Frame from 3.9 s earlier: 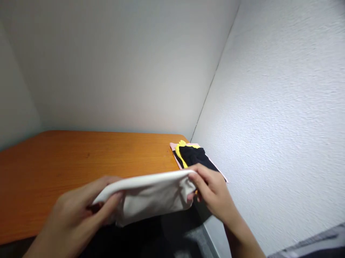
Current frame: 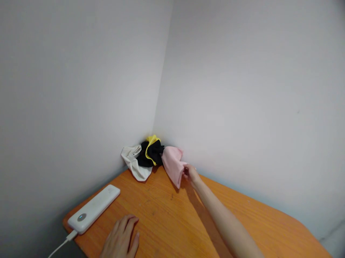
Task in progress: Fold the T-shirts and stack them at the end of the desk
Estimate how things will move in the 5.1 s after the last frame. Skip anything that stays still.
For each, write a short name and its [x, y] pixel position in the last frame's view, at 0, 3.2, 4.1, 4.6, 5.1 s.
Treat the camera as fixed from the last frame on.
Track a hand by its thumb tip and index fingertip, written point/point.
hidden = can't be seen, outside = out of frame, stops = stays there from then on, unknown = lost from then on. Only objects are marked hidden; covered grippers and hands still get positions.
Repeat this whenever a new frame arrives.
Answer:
left hand: [136, 233]/[137, 221] outside outside [265, 125]/[232, 123] unknown

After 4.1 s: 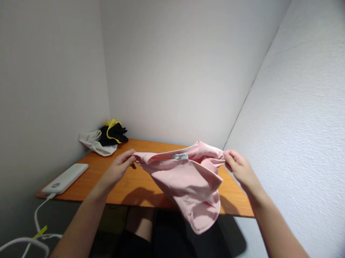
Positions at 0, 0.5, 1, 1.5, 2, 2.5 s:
pink T-shirt: [186, 179] [193, 154] [184, 133] [169, 155] [169, 165] [169, 165]
left hand: [140, 156]/[142, 158] [132, 91]/[131, 93] [136, 29]/[125, 15] [155, 120]/[155, 118] [145, 148]/[144, 144] [143, 147]/[143, 143]
right hand: [222, 154]/[222, 162] [296, 88]/[285, 93] [293, 70]/[290, 70] [192, 126]/[193, 123] [196, 158]/[199, 154] [196, 155]/[200, 151]

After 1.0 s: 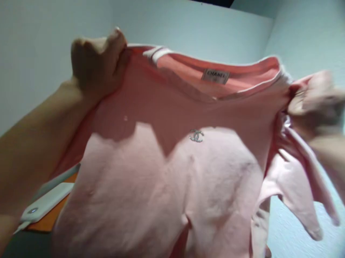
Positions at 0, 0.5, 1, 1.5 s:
pink T-shirt: [178, 165] [165, 177] [165, 187] [165, 187]
left hand: [129, 57]/[121, 45] [152, 136]/[152, 134] [140, 166]/[140, 161] [138, 165]/[138, 160]
right hand: [288, 94]/[285, 94] [190, 142]/[191, 140] [196, 177]/[199, 173] [196, 173]/[200, 169]

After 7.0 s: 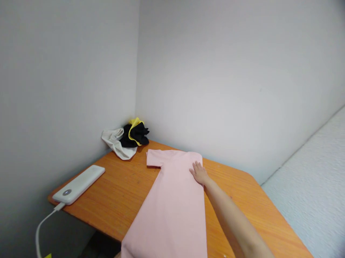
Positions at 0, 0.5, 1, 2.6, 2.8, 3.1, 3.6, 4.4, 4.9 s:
pink T-shirt: [175, 204] [184, 201] [184, 181] [181, 187] [184, 191] [187, 191] [185, 201] [190, 218] outside
right hand: [191, 169]/[193, 163] [190, 161]/[191, 157] [182, 151]/[179, 150] unknown

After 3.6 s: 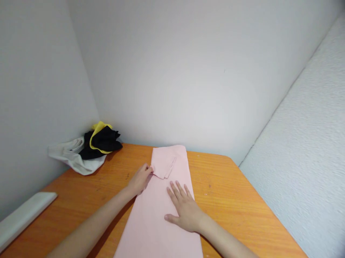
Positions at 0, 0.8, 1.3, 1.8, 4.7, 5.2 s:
white T-shirt: [75, 157] [75, 157] [75, 157] [75, 157] [75, 158] [60, 133]
pink T-shirt: [161, 204] [161, 226] outside outside hidden hidden
left hand: [148, 175]/[153, 174] outside outside unknown
right hand: [166, 219]/[167, 189] outside outside outside unknown

